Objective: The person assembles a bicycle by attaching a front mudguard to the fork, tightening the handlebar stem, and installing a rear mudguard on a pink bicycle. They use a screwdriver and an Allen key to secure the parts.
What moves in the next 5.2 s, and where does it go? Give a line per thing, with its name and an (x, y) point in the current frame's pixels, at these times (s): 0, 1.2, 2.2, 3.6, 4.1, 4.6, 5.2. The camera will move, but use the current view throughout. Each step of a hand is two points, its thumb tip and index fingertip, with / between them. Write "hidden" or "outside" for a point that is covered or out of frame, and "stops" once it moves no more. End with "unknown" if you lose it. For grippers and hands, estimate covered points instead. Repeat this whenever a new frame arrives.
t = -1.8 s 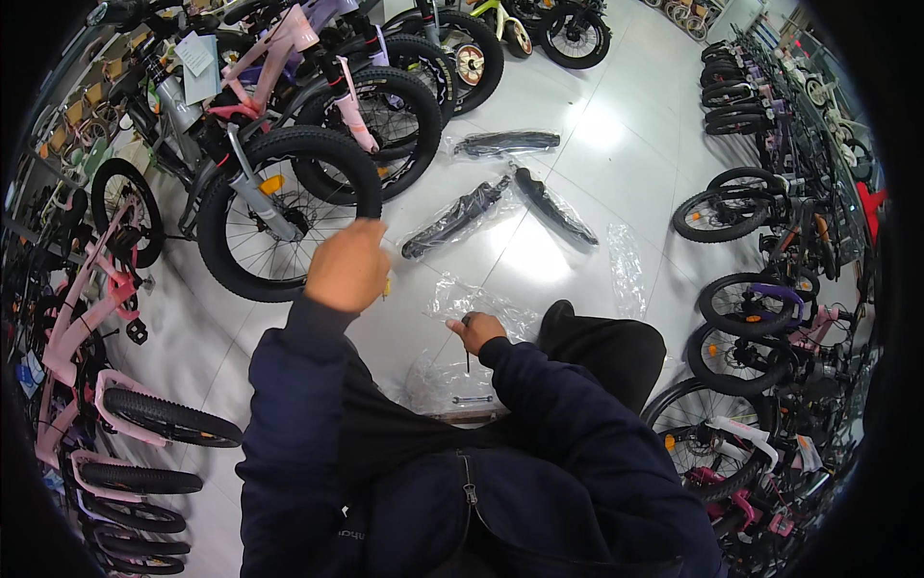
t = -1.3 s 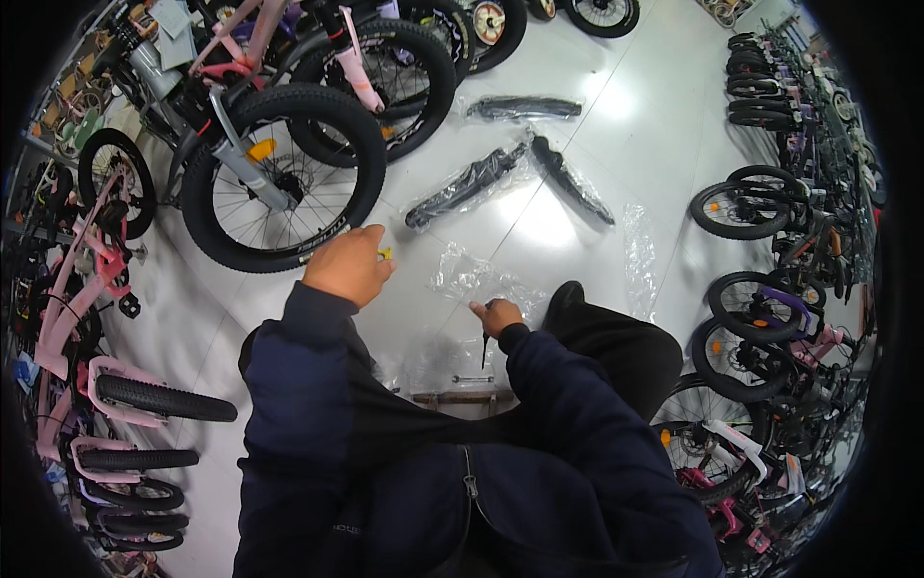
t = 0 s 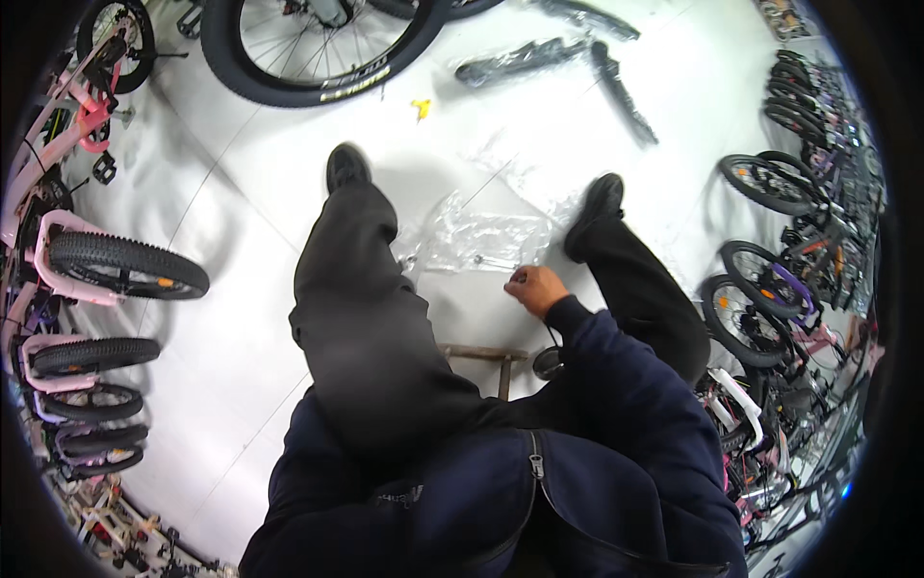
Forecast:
yellow-handled Allen key: (419, 107) (419, 107) (419, 107) (434, 119) (432, 157) (430, 200) (430, 200)
black screwdriver: (544, 321) (610, 303) hidden (461, 149) hidden hidden hidden
small silver wrench: (492, 263) (492, 263) (557, 200) hidden (412, 104) stops
black mudguard set: hidden (318, 385) (295, 140) (210, 147) (227, 122) (215, 140) (206, 143)
long clear plastic bag: hidden hidden outside (127, 88) (144, 42) (134, 65) (127, 68)
left hand: (322, 291)/(318, 297) (312, 356)/(303, 354) (257, 121)/(271, 104) (173, 185)/(162, 162) (194, 153)/(165, 139) (191, 172)/(160, 140) (195, 182)/(151, 149)
right hand: (505, 287)/(513, 285) (578, 285)/(576, 281) (562, 213)/(561, 215) (399, 128)/(396, 109) (429, 182)/(429, 161) (417, 104)/(419, 106) (415, 106)/(419, 112)

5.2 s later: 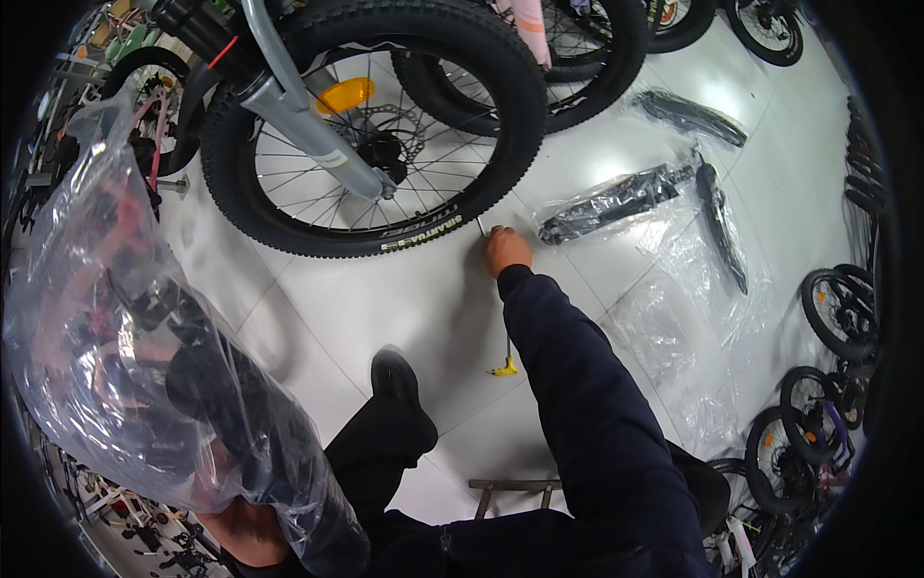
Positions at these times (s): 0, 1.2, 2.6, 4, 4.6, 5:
black screwdriver: hidden hidden (625, 523) (656, 480) (587, 544) (590, 548)
small silver wrench: (482, 230) (494, 340) hidden hidden hidden hidden
black mudguard set: (253, 426) (447, 432) (554, 506) (555, 538) (566, 506) (507, 530)
long clear plastic bag: (130, 332) (488, 281) (589, 470) (568, 516) (570, 487) (560, 494)
left hand: (258, 484)/(201, 442) (385, 449)/(392, 415) (568, 485)/(575, 456) (533, 533)/(545, 524) (547, 488)/(547, 482) (549, 492)/(548, 483)
right hand: (492, 237)/(496, 241) (503, 354)/(511, 358) (670, 472)/(666, 467) (639, 487)/(646, 476) (601, 506)/(609, 483) (543, 507)/(559, 490)

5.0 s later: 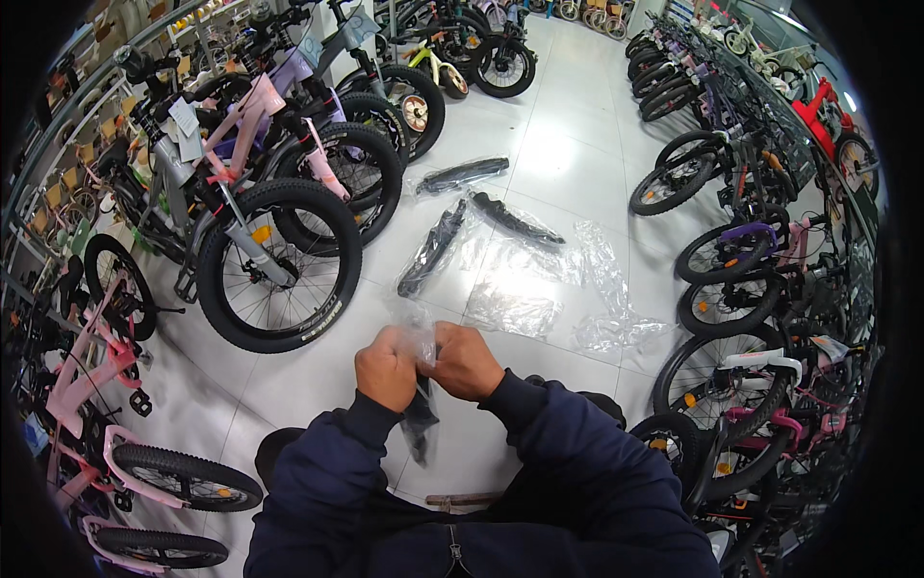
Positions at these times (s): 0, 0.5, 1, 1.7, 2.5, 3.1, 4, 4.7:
black screwdriver: (486, 382) (491, 382) (496, 382) (488, 396) (473, 388) (481, 405) (477, 399) hidden
black mudguard set: (419, 405) (443, 367) (443, 389) (429, 401) (415, 365) (428, 370) (450, 372) (359, 331)
long clear plastic bag: (420, 347) (432, 338) (412, 335) (395, 340) (401, 332) (403, 333) (445, 329) (343, 313)
left hand: (405, 341)/(407, 343) (425, 348)/(426, 353) (414, 353)/(384, 323) (357, 319)/(355, 294) (374, 315)/(380, 295) (375, 336)/(384, 317) (402, 328)/(403, 299) (283, 298)/(265, 282)
right hand: (414, 357)/(425, 352) (476, 301)/(477, 304) (454, 335)/(450, 337) (421, 365)/(427, 371) (427, 336)/(434, 344) (432, 328)/(444, 338) (470, 289)/(472, 314) (462, 359)/(461, 336)

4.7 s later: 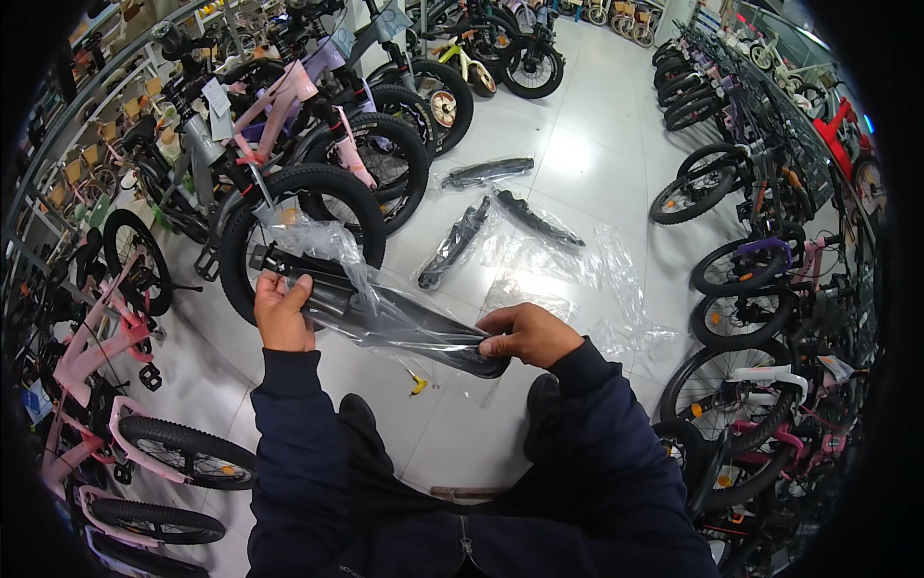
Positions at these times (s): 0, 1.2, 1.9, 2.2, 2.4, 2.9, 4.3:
black mudguard set: (383, 315) (407, 351) (420, 323) (406, 311) (405, 320) (374, 310) (485, 311)
long clear plastic bag: (368, 296) (416, 334) (419, 308) (406, 296) (411, 304) (395, 285) hidden
left hand: (309, 278)/(291, 262) (352, 275)/(355, 276) (343, 289)/(350, 307) (336, 291)/(335, 302) (328, 281)/(331, 272) (324, 269)/(320, 262) (173, 408)/(158, 407)
right hand: (481, 349)/(482, 327) (448, 400)/(438, 384) (464, 357)/(453, 348) (462, 360)/(452, 353) (461, 360)/(448, 352) (475, 360)/(493, 356) (497, 341)/(483, 325)

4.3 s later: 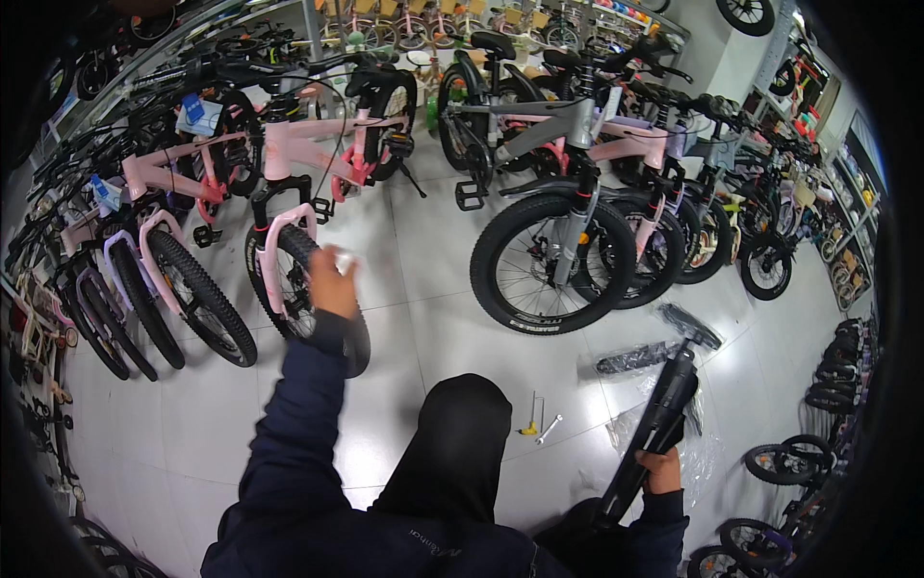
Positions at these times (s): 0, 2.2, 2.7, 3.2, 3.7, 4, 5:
black mudguard set: (653, 431) (548, 461) (471, 480) (478, 480) (444, 491) stops
pink bicycle with black and pink saddle: (310, 159) (435, 180) (418, 181) (428, 168) (445, 177) (437, 172) (340, 196)
left hand: (352, 265)/(337, 250) (464, 303)/(431, 279) (447, 305)/(448, 277) (446, 290)/(441, 267) (441, 323)/(427, 326) (447, 288)/(444, 284) (408, 184)/(415, 187)
right hand: (638, 455)/(639, 438) (542, 480)/(543, 477) (470, 495)/(471, 492) (474, 476)/(470, 487) (481, 429)/(487, 431) (559, 380)/(595, 359) (457, 450)/(571, 379)

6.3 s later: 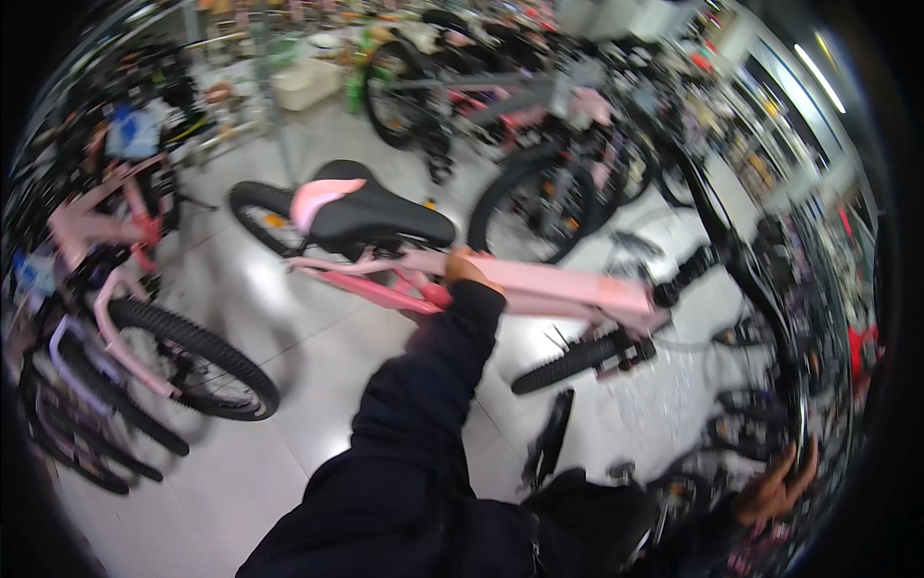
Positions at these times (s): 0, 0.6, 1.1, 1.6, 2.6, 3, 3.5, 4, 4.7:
black mudguard set: (550, 438) (550, 438) (550, 438) (550, 438) (550, 438) (559, 437) (538, 438) (511, 440) (533, 429)
pink bicycle with black and pink saddle: (498, 286) (587, 288) (621, 303) (650, 343) (647, 359) (647, 361) (653, 356) (634, 359) (642, 363)
left hand: (463, 245)/(465, 249) (494, 272)/(500, 276) (531, 204)/(558, 205) (602, 262)/(614, 268) (541, 320)/(544, 282) (532, 317)/(549, 288) (536, 323)/(548, 296) (531, 281)/(525, 277) (551, 359)/(539, 362)
right hand: (794, 447)/(811, 436) (791, 374)/(808, 371) (792, 376)/(806, 370) (795, 430)/(805, 426) (724, 434)/(723, 431) (533, 452)/(533, 468) (517, 461)/(520, 466) (490, 465)/(493, 470) (506, 444)/(502, 456)

